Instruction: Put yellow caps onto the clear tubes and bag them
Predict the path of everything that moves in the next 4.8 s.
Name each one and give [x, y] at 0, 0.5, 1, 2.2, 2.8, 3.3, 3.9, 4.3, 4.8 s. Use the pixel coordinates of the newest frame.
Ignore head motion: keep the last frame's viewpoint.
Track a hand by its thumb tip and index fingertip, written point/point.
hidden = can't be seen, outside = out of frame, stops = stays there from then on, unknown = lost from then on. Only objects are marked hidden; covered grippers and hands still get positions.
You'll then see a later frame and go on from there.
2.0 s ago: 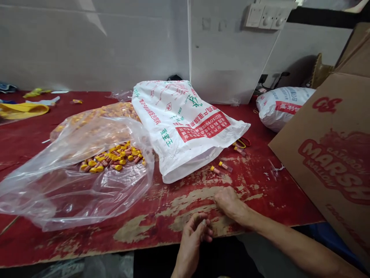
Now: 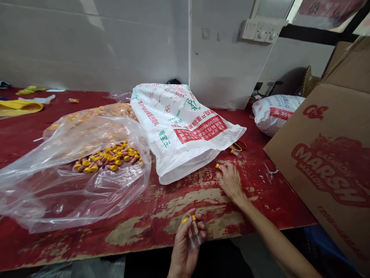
yellow-capped clear tube: [190, 232] [192, 233] [191, 228] [190, 223] [188, 220] [182, 228] [185, 224] [185, 225] [187, 216]
yellow-capped clear tube: [197, 229] [199, 232] [199, 228] [195, 218] [194, 216] [189, 224] hidden hidden hidden
yellow-capped clear tube: [220, 168] hidden hidden [198, 219] [199, 212] [197, 223] [193, 224] [193, 226] [197, 217]
yellow-capped clear tube: [236, 154] [236, 154] [236, 154] [230, 157] [226, 173] [222, 191] [198, 216] [199, 217] [201, 212]
left hand: [195, 217]/[194, 212] [199, 219]/[198, 213] [198, 217]/[197, 203] [195, 213]/[196, 206] [196, 210]/[194, 205] [193, 217]/[188, 212] [188, 216]/[189, 210] [190, 216]/[191, 210] [194, 208]/[194, 203]
right hand: [219, 175]/[219, 170] [217, 188]/[222, 192] [217, 189]/[218, 191] [231, 158]/[233, 158] [224, 187]/[228, 189] [222, 186]/[224, 192] [231, 155]/[232, 151] [227, 160]/[228, 161] [220, 183]/[223, 186]

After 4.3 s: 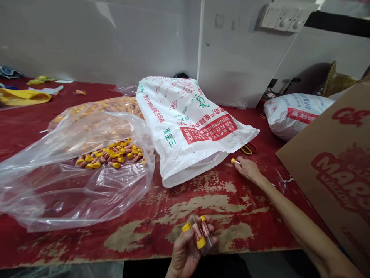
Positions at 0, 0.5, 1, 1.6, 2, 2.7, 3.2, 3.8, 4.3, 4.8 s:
yellow-capped clear tube: [190, 237] [192, 226] outside hidden hidden hidden hidden hidden hidden hidden
yellow-capped clear tube: [198, 236] [202, 225] [147, 277] hidden hidden hidden hidden hidden hidden hidden
yellow-capped clear tube: [206, 230] [208, 223] [123, 271] hidden hidden hidden hidden hidden hidden hidden
yellow-capped clear tube: hidden hidden hidden hidden hidden hidden [119, 180] [169, 229] [185, 226] [188, 230]
left hand: [196, 228]/[197, 220] [200, 217]/[201, 212] [143, 262]/[142, 242] outside outside [141, 167]/[144, 161] [133, 176]/[132, 172] [176, 225]/[174, 221] [182, 225]/[178, 219] [185, 228]/[188, 221]
right hand: [237, 163]/[238, 164] [228, 188]/[231, 192] outside/[149, 242] outside outside [223, 171]/[221, 168] unknown

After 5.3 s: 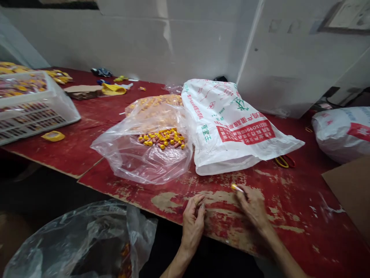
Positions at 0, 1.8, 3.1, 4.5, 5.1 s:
yellow-capped clear tube: [238, 190] hidden [255, 189] stops
yellow-capped clear tube: hidden [208, 199] [215, 203] hidden [230, 180]
yellow-capped clear tube: hidden hidden hidden [165, 159] [214, 196]
left hand: [203, 203]/[206, 196] [209, 201]/[206, 198] [213, 206]/[214, 199] [167, 157]/[167, 156] [211, 195]/[206, 194]

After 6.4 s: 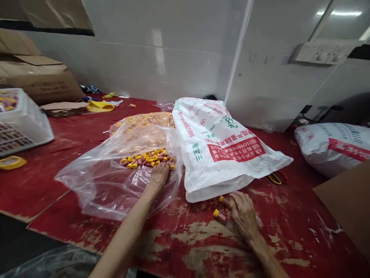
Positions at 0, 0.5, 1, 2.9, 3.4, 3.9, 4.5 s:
yellow-capped clear tube: hidden [159, 186] [199, 245] [217, 237] stops
yellow-capped clear tube: hidden hidden hidden [158, 182] [200, 233] [197, 233] [215, 236]
left hand: [166, 168]/[171, 166] [161, 187]/[158, 180] [194, 234]/[191, 223] [160, 186]/[158, 179] [195, 242]/[198, 234] [194, 239]/[192, 230] [209, 241]/[207, 227]

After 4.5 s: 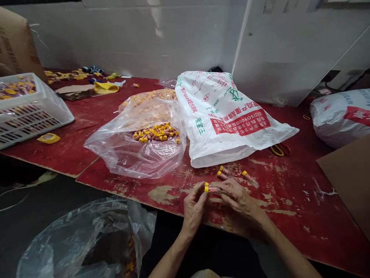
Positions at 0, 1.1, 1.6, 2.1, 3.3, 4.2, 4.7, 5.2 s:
yellow-capped clear tube: [212, 188] hidden hidden [234, 187] stops
yellow-capped clear tube: hidden hidden [155, 156] [175, 183] [210, 200] [205, 178] stops
yellow-capped clear tube: hidden hidden hidden hidden hidden [160, 154] [194, 181] [192, 182]
left hand: [207, 192]/[206, 184] [158, 145]/[161, 143] [162, 159]/[163, 157] [180, 184]/[177, 178] [215, 201]/[219, 191] [160, 156]/[157, 150] [194, 187]/[194, 184] [190, 185]/[188, 181]

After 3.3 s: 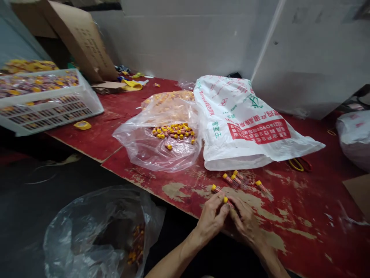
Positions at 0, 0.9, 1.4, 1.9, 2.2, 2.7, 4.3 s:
yellow-capped clear tube: [228, 202] [224, 180] stops
yellow-capped clear tube: hidden [178, 151] [208, 182] [206, 182] [221, 187] [221, 198] [221, 190]
left hand: [229, 205]/[233, 196] [178, 153]/[175, 147] [207, 187]/[207, 185] [204, 185]/[202, 181] [217, 190]/[214, 184] [217, 198]/[221, 194] [188, 179]/[185, 174]
right hand: [231, 208]/[226, 197] [241, 152]/[240, 153] unknown

